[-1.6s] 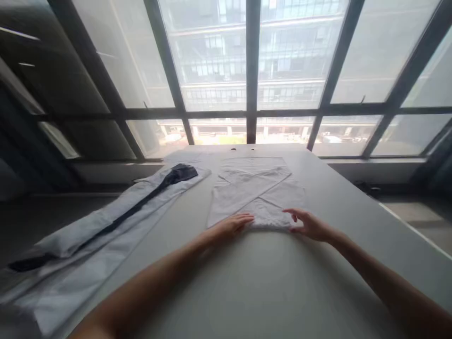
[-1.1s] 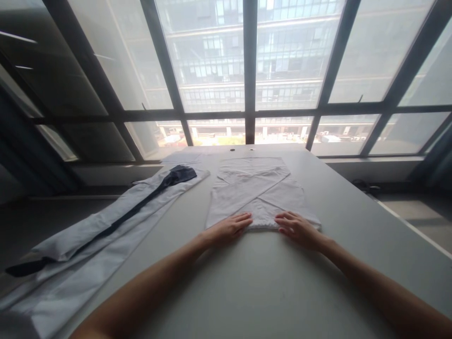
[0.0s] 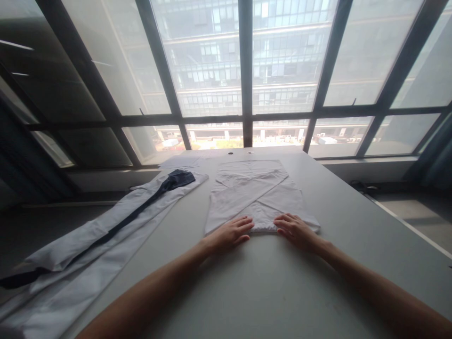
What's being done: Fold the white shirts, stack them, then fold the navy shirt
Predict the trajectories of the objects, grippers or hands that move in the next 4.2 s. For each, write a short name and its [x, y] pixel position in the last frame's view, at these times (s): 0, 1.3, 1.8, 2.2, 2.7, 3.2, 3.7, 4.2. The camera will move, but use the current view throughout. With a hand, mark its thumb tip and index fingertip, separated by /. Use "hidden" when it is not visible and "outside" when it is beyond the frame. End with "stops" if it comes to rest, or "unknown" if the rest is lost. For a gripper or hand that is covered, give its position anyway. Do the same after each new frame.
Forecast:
white shirt: [254, 196] [254, 196] [256, 197] [260, 200] [269, 200] stops
left hand: [249, 238]/[257, 227] [238, 225]/[251, 218] [209, 208]/[215, 209] [227, 223]/[236, 221] [227, 213]/[232, 207] [239, 228]/[245, 222] [227, 211]/[230, 204] [210, 217]/[214, 212]
right hand: [279, 230]/[272, 228] [280, 231]/[272, 228] [278, 228]/[276, 232] [289, 214]/[298, 224] [292, 215]/[297, 220] [305, 210]/[313, 216] unknown

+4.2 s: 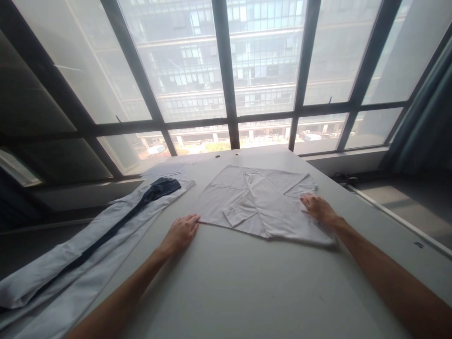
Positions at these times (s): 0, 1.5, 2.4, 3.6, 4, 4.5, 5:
left hand: [198, 225]/[202, 219] [184, 247]/[185, 251] [202, 207]/[200, 212] [255, 220]/[253, 207] [223, 219]/[222, 208] [222, 219]/[223, 208] [195, 211]/[194, 205]

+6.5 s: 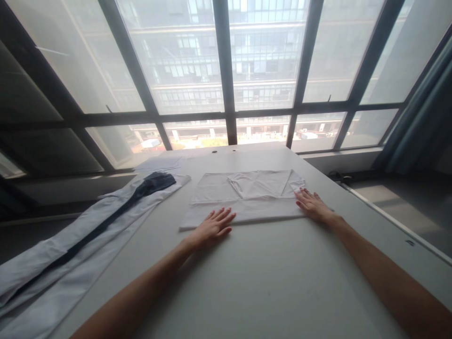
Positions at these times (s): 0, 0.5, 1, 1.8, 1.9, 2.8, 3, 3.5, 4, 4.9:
white shirt: [251, 197] [251, 197] [251, 197] [251, 197] [251, 197] [253, 198] [253, 204] [250, 210] stops
right hand: [297, 202]/[294, 193] [280, 209]/[274, 195] [277, 215]/[270, 203] [276, 219]/[268, 207] [276, 219]/[268, 207] [275, 214]/[273, 215] [274, 218]/[277, 223] [270, 228]/[260, 226] [270, 229]/[257, 220] [320, 183]/[309, 183]

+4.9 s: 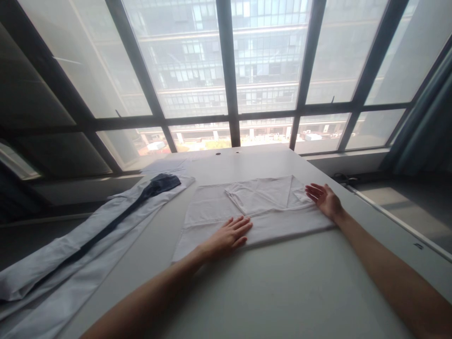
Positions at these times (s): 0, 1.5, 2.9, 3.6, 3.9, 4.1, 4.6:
white shirt: [252, 212] [253, 225] [253, 229] [255, 234] [257, 234] stops
left hand: [247, 239]/[254, 224] [246, 271]/[255, 243] [200, 188]/[199, 188] [192, 225]/[192, 228] [193, 236]/[194, 239] [205, 219]/[209, 218] [243, 217]/[247, 207]
right hand: [324, 184]/[313, 185] [290, 238]/[285, 240] [291, 181]/[289, 181] [305, 198]/[302, 200] [308, 203]/[303, 205] stops

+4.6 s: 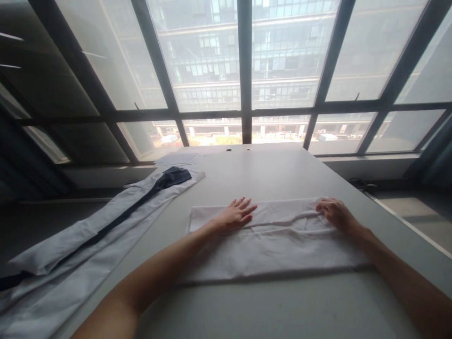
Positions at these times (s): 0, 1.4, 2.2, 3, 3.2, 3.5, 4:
white shirt: [267, 235] [275, 235] [280, 236] [274, 234] stops
left hand: [252, 218]/[257, 208] [281, 218]/[285, 222] [282, 225]/[290, 219] [282, 227]/[290, 221] [282, 228]/[289, 222] [272, 216]/[277, 207] [202, 216]/[204, 207]
right hand: [325, 210]/[317, 213] [331, 206]/[329, 206] [312, 194]/[305, 187] [318, 194]/[320, 188] [320, 190]/[321, 184] [295, 204]/[296, 197] [296, 205]/[297, 198]

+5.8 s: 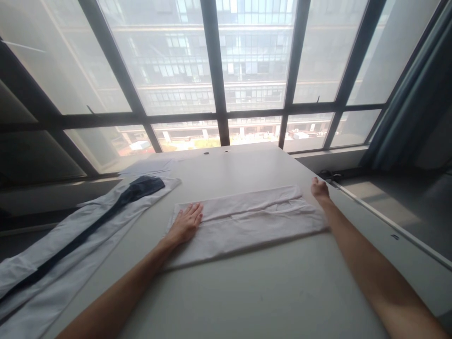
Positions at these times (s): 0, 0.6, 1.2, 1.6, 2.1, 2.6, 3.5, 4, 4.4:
left hand: [201, 215]/[203, 207] [202, 216]/[205, 208] [198, 215]/[201, 208] [191, 215]/[191, 206] stops

